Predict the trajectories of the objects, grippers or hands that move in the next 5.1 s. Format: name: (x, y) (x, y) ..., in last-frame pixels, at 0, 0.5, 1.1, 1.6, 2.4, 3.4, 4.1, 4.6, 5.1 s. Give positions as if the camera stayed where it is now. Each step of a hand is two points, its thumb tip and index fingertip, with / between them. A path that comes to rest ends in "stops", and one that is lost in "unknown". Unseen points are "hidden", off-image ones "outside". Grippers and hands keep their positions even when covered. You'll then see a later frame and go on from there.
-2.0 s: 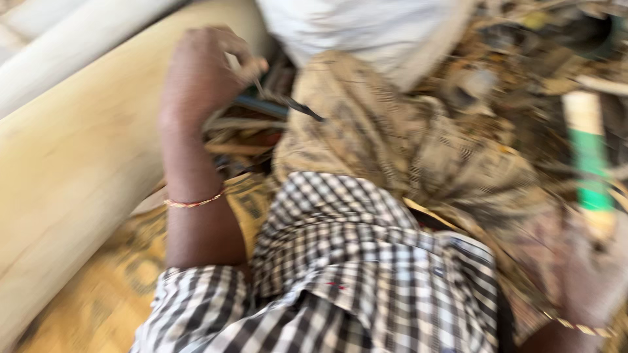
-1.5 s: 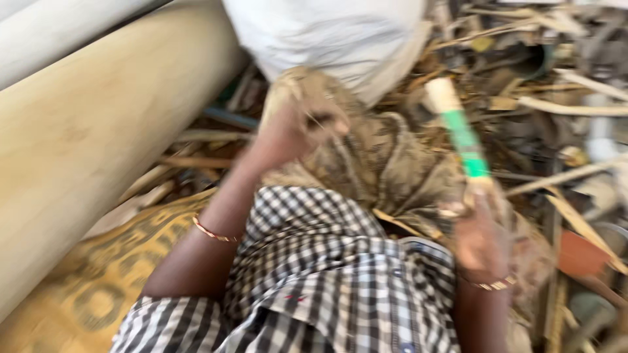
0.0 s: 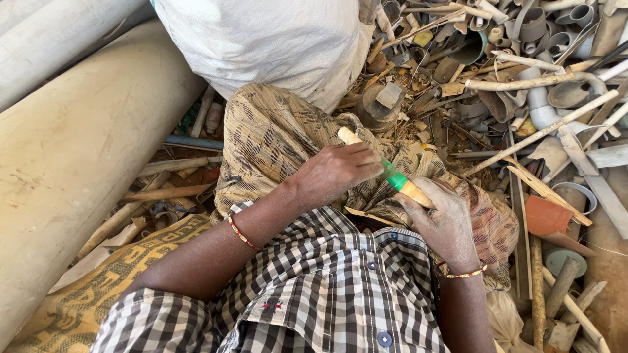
bent cream pipe with green tape: (391, 175) (392, 174) (467, 152) (449, 155) (439, 154) (400, 169) (377, 162) (372, 121) (353, 121)
left hand: (367, 171)/(381, 166) (370, 172)/(386, 165) (375, 189)/(377, 189) (232, 104)/(218, 98) (169, 170)/(157, 164) (243, 124)/(239, 114) (349, 178)/(342, 167) (351, 148)/(350, 133) (348, 149)/(346, 129)
right hand: (400, 199)/(409, 181) (400, 199)/(409, 184) (480, 176)/(470, 174) (471, 179)/(447, 179) (461, 172)/(435, 179) (409, 193)/(421, 175) (411, 161)/(426, 150) (353, 175)/(353, 168) (325, 150)/(325, 147)

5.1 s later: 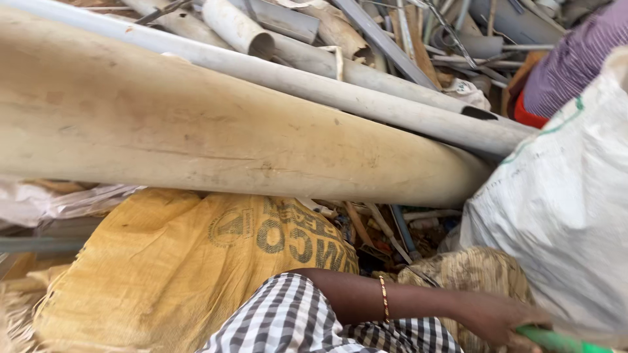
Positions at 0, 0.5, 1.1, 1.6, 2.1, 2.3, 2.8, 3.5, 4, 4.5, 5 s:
bent cream pipe with green tape: (569, 343) outside outside outside outside outside outside outside outside outside outside
left hand: outside/(550, 341) outside outside outside outside outside outside outside outside outside outside
right hand: (499, 328)/(500, 326) outside outside outside outside outside outside outside outside outside outside

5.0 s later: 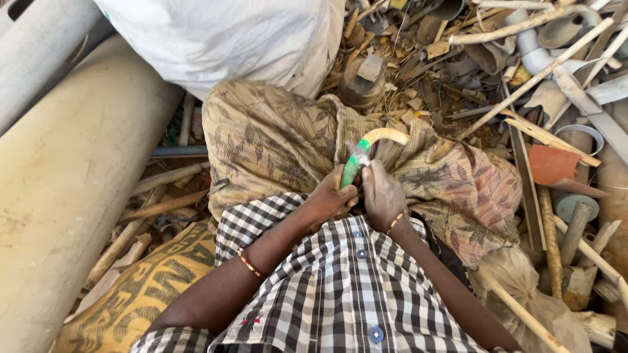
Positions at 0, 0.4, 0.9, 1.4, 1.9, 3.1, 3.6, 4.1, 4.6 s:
bent cream pipe with green tape: (355, 160) (360, 158) (358, 159) (361, 163) (361, 160) (389, 155) (415, 157) (391, 135) (382, 122)
small knife: (363, 160) (370, 148) (368, 149) (367, 155) (373, 144) (456, 157) (461, 173) (466, 190) (418, 160)
left hand: (357, 193)/(358, 182) (355, 190)/(350, 180) (352, 191)/(346, 180) (355, 193)/(349, 178) (356, 192)/(351, 184) (370, 175)/(380, 186) (402, 166)/(403, 150) (374, 144)/(384, 128) (374, 134)/(372, 119)
right hand: (371, 165)/(369, 171) (375, 160)/(376, 163) (373, 160)/(375, 159) (376, 161)/(376, 164) (375, 160)/(379, 158) (440, 163)/(431, 151) (435, 166)/(441, 149) (438, 173)/(432, 158) (387, 156)/(380, 156)

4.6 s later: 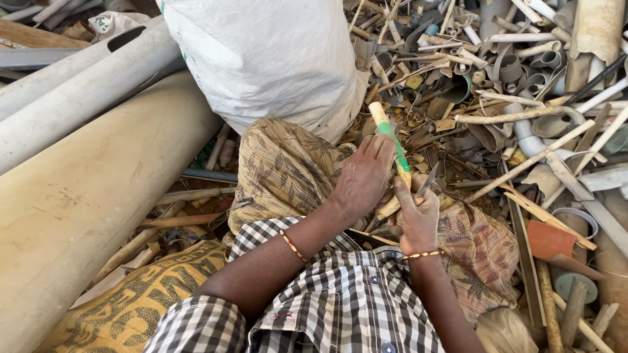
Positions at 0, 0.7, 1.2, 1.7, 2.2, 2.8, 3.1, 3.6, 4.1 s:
bent cream pipe with green tape: (397, 152) (411, 164) (395, 171) (389, 175) stops
left hand: (390, 161)/(390, 149) (205, 164)/(197, 175) (331, 180)/(342, 175) (373, 201)/(393, 187) (375, 195)/(391, 184) (373, 201)/(392, 185) (371, 198)/(392, 182) (375, 193)/(392, 179) (375, 199)/(392, 180)
right hand: (400, 180)/(393, 180) (429, 195)/(406, 191) (417, 196)/(395, 195) (407, 199)/(391, 198) (409, 197)/(392, 200) (412, 194)/(395, 197) (405, 196)/(391, 197) (413, 193)/(393, 197) (412, 192)/(392, 196)

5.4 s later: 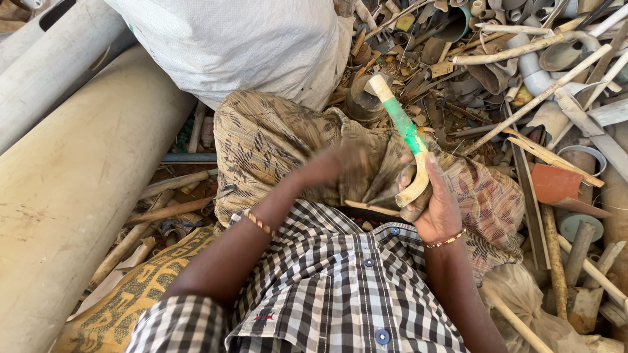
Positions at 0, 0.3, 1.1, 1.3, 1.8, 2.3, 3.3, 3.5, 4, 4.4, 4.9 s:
bent cream pipe with green tape: (409, 132) (411, 135) (387, 151) (382, 153) (376, 151) (403, 167) (374, 152) (374, 152) (370, 155) (367, 163) (380, 169)
small knife: hidden hidden hidden hidden (441, 172) (451, 150) (395, 175) (392, 176) (381, 171) (396, 167) (416, 162)
left hand: (363, 149)/(362, 128) (346, 101)/(340, 82) (377, 150)/(386, 139) (376, 153)/(383, 140) (370, 149)/(381, 132) (382, 184)/(396, 180) (381, 195)/(368, 177) (380, 196)/(366, 178) (376, 197)/(364, 184) (368, 206)/(357, 190) (375, 208)/(366, 187)
right hand: (435, 157)/(407, 159) (428, 162)/(404, 162) (383, 178)/(397, 165) (381, 178)/(396, 163) (409, 164)/(408, 156) (432, 146)/(417, 137) (400, 184)/(395, 180) (394, 183)/(394, 173) (386, 180)/(388, 168) (385, 180)/(388, 174) (418, 169)/(408, 172)

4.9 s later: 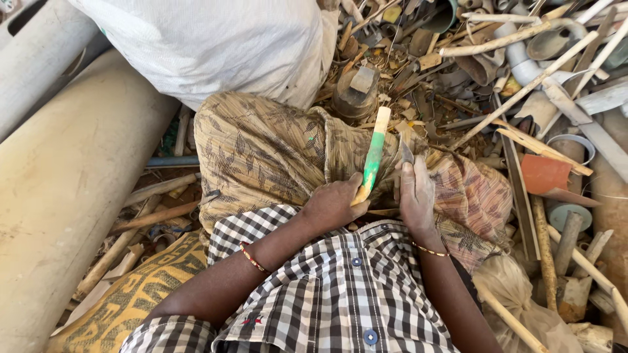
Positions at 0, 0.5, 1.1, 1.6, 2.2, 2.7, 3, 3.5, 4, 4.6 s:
bent cream pipe with green tape: (372, 165) (384, 182) (411, 163) (448, 171) (442, 135) (442, 54) (439, 24) (436, 15) (430, 20) (429, 17)
small knife: (407, 157) (420, 153) (485, 154) (532, 169) (525, 104) (504, 9) outside outside outside outside
left hand: (368, 205)/(358, 184) (374, 223)/(369, 196) (370, 191)/(376, 164) (340, 154)/(332, 149) (348, 101)/(349, 105) (428, 58)/(429, 56) (434, 40)/(434, 43) (428, 29)/(430, 35) (413, 34)/(408, 37) (410, 20)/(404, 21)
right hand: (409, 164)/(400, 167) (417, 158)/(412, 166) (459, 154)/(448, 151) (512, 164)/(496, 145) (501, 103)/(487, 109) (478, 5)/(473, 18) outside outside outside outside

